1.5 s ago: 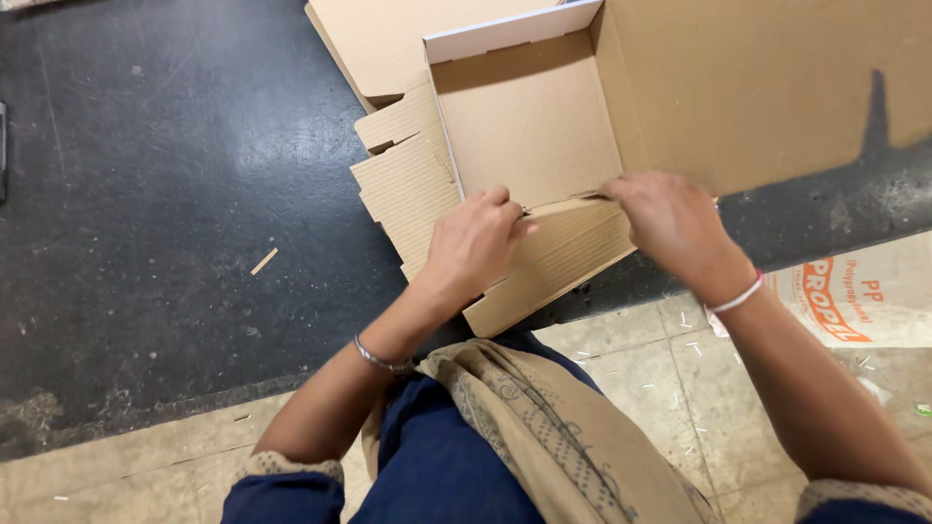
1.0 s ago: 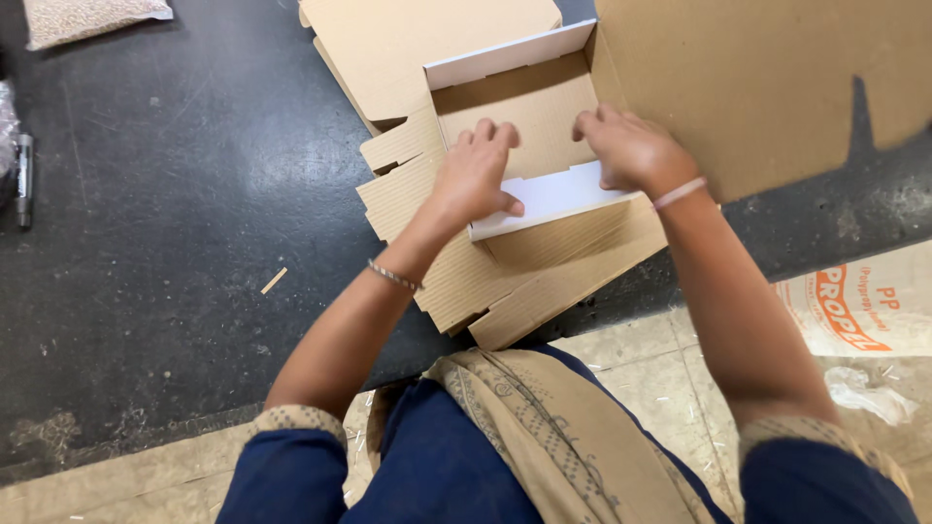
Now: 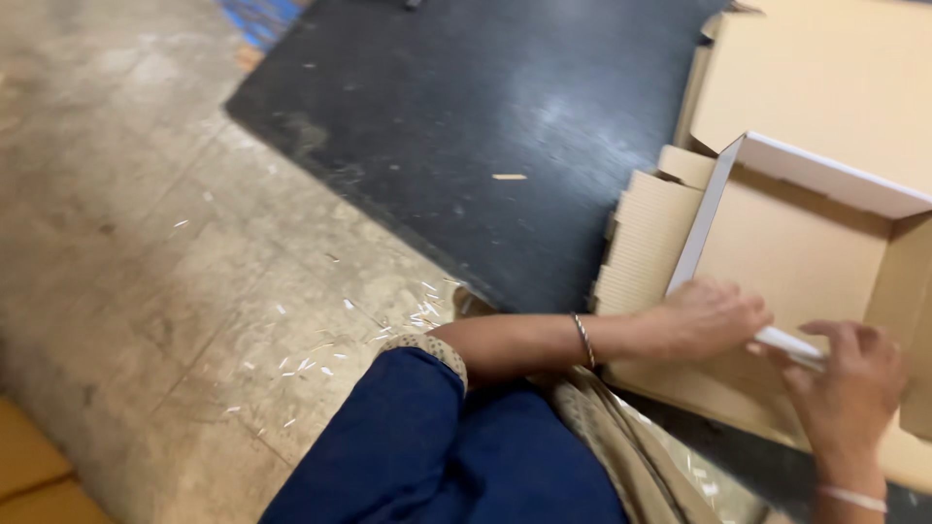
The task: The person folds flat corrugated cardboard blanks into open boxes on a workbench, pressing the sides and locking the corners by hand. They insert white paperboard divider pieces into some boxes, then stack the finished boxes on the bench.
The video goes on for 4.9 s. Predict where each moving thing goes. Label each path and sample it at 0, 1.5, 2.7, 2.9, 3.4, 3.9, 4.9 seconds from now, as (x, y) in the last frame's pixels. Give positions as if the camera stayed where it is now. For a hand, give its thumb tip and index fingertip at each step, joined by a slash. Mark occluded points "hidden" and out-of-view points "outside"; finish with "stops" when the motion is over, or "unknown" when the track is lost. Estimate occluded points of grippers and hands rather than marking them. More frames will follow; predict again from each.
white and brown cardboard box: (798, 262) (447, 59) stops
stack of flat cardboard blanks: (663, 240) (663, 240) (663, 240) (663, 240) (663, 240) (774, 330) (808, 334)
left hand: (751, 339)/(744, 319) (352, 245)/(346, 256) (452, 211)/(466, 179) (475, 165)/(480, 151) (482, 192)/(479, 191) (590, 309)/(574, 264) (613, 245)/(597, 195)
right hand: (772, 348)/(810, 336) (831, 428)/(837, 428) (839, 391)/(851, 381) (840, 394)/(850, 386) (830, 374)/(850, 366) outside (915, 466)/outside

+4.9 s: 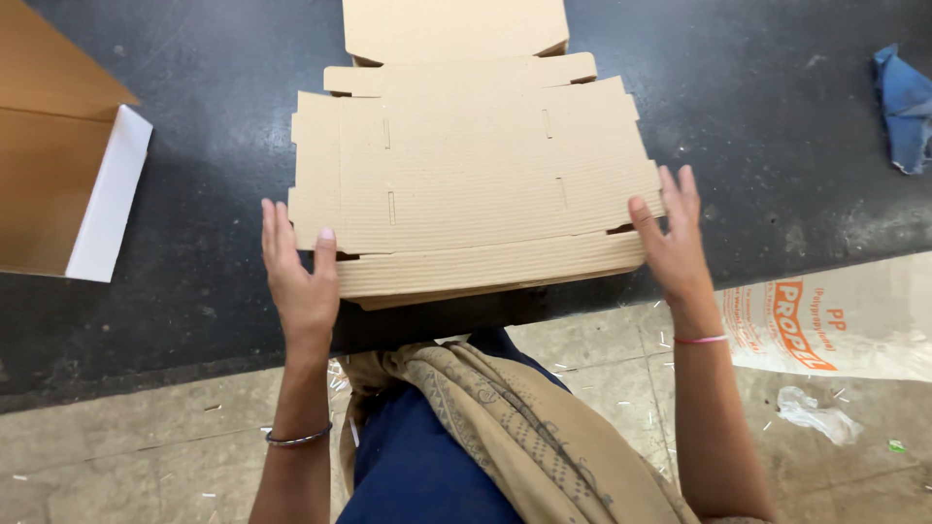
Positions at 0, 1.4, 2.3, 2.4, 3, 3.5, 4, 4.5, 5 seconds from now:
white and brown cardboard box: (473, 167) (484, 157) (471, 159) (472, 156) (474, 173) (463, 147) (468, 157) (464, 130) (467, 119)
stack of flat cardboard blanks: (473, 185) (324, 166) stops
left hand: (326, 230)/(275, 202) (398, 91)/(398, 103) (444, 109)/(441, 94) (446, 97)/(436, 91) (345, 29)/(375, 63) (351, 309)/(338, 284) (429, 280)/(448, 235) (405, 238)/(383, 184) (422, 225)/(409, 171)
right hand: (634, 198)/(665, 168) (580, 88)/(564, 91) (497, 105)/(498, 88) (496, 96)/(500, 86) (592, 8)/(551, 62) (652, 277)/(629, 262) (479, 305)/(481, 272) (488, 248)/(478, 236) (492, 233)/(473, 206)

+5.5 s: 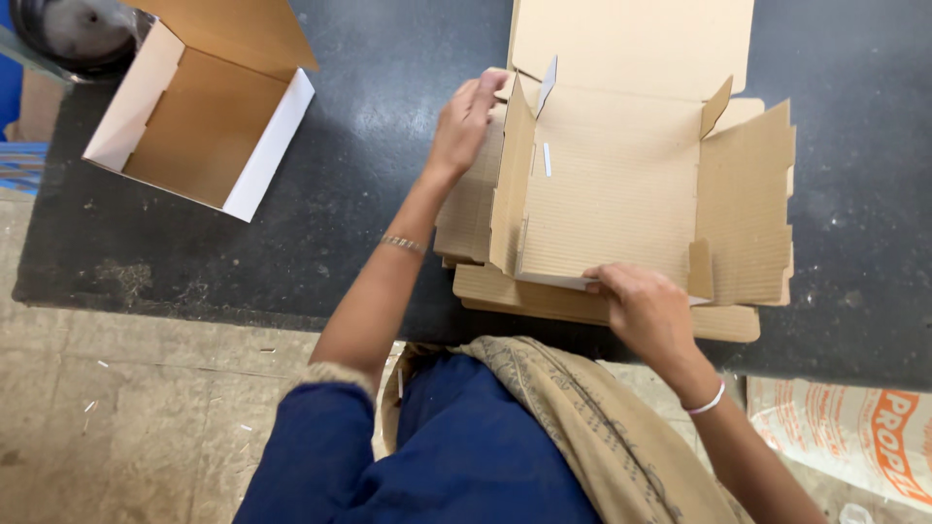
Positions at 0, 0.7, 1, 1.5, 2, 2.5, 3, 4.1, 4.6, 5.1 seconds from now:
white and brown cardboard box: (615, 182) (609, 194) (616, 194) (627, 196) (646, 193) (652, 183) (641, 178) (608, 169) (635, 155) (623, 146)
left hand: (490, 74)/(507, 78) (512, 72)/(527, 93) (539, 119)/(522, 91) (554, 144)/(531, 98) (543, 172)/(503, 136) (568, 236)/(597, 205) (574, 242)/(575, 220) (583, 256)/(607, 249) (623, 279)/(593, 216) (594, 238)/(581, 228)
right hand: (604, 288)/(590, 280) (598, 285)/(579, 267) (595, 285)/(550, 255) (583, 283)/(599, 264) (569, 265)/(587, 215) (599, 275)/(614, 232) (584, 260)/(598, 255) (761, 225)/(747, 200) (728, 255)/(726, 211) (719, 212)/(691, 211)

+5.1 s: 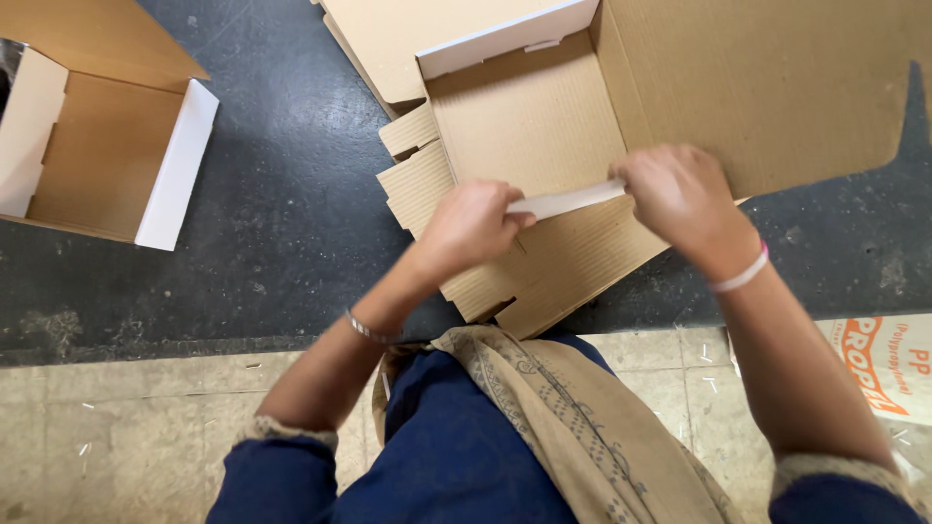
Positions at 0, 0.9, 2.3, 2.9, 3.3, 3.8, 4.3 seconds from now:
white and brown cardboard box: (527, 124) (528, 128) outside (79, 169) (61, 177) stops
white and brown cardboard box: hidden hidden (482, 191) (482, 191) (561, 163) (541, 179) (532, 173)
stack of flat cardboard blanks: (561, 262) (561, 262) (561, 262) (561, 262) (562, 170) (544, 188) (534, 185)
left hand: (523, 219)/(511, 210) (553, 218)/(537, 212) (141, 210)/(127, 178) (211, 204)/(177, 182) (367, 255)/(320, 209) (390, 210)/(374, 174) (373, 152)/(375, 111)
right hand: (640, 176)/(615, 178) (596, 216)/(592, 191) (377, 294)/(359, 280) (417, 306)/(412, 297) (715, 90)/(734, 80) (705, 166)/(723, 203) (491, 205)/(524, 151)

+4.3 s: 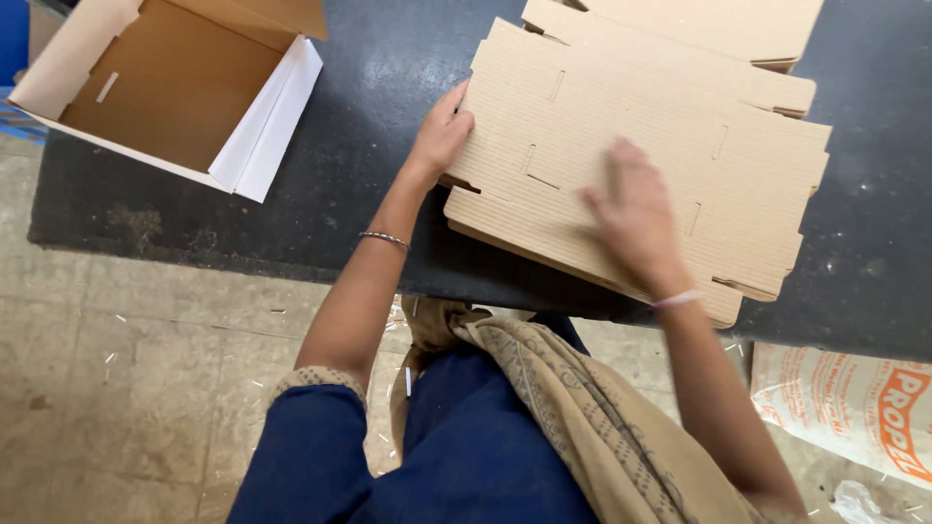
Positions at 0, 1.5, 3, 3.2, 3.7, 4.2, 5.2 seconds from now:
stack of flat cardboard blanks: (619, 175) (643, 154) stops
left hand: (465, 115)/(473, 76) (475, 185)/(482, 175) (575, 65)/(553, 14) (572, 91)/(588, 49) (616, 63)/(602, 63) outside/(567, 42) (553, 278)/(574, 232)
right hand: (579, 185)/(620, 138) (786, 275)/(783, 260) (714, 115)/(760, 96) (697, 122)/(726, 80) (676, 88)/(688, 69) outside/(713, 57) (612, 312)/(635, 272)

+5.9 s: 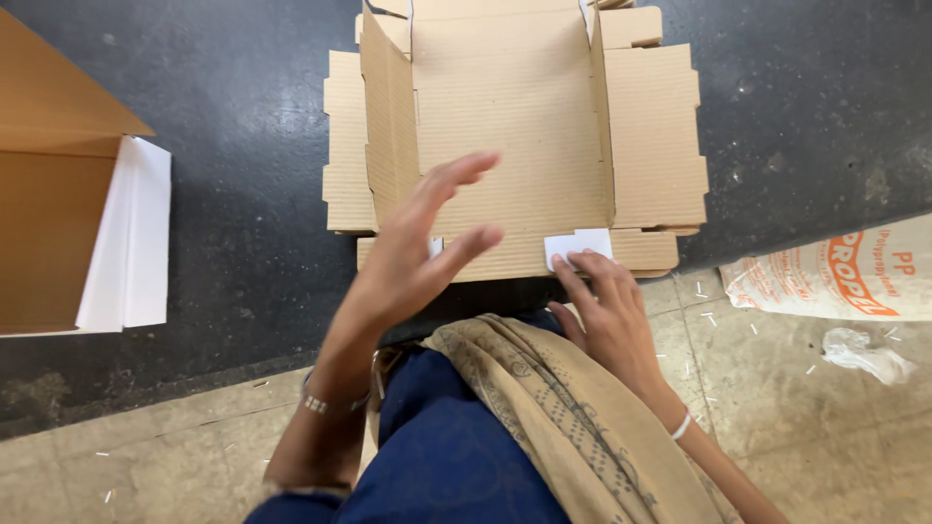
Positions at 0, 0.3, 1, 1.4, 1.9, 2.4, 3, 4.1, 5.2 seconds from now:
white and brown cardboard box: (510, 138) (506, 139) (508, 137) (519, 122) (529, 138) (531, 141) (544, 140) (575, 112) (484, 123)
left hand: (497, 238)/(488, 166) (457, 299)/(452, 218) (467, 251)/(453, 167) (320, 14)/(366, 26) (377, 10)/(437, 22) (429, 78)/(401, 25) (447, 99)/(393, 44) (529, 202)/(505, 164) (441, 203)/(449, 205)
right hand: (554, 308)/(559, 257) (532, 311)/(529, 277) (546, 255)/(525, 232) (569, 214)/(560, 213) (564, 227)/(547, 221) (536, 251)/(487, 219) (537, 242)/(541, 238) (537, 206)/(553, 200) (618, 194)/(617, 176)

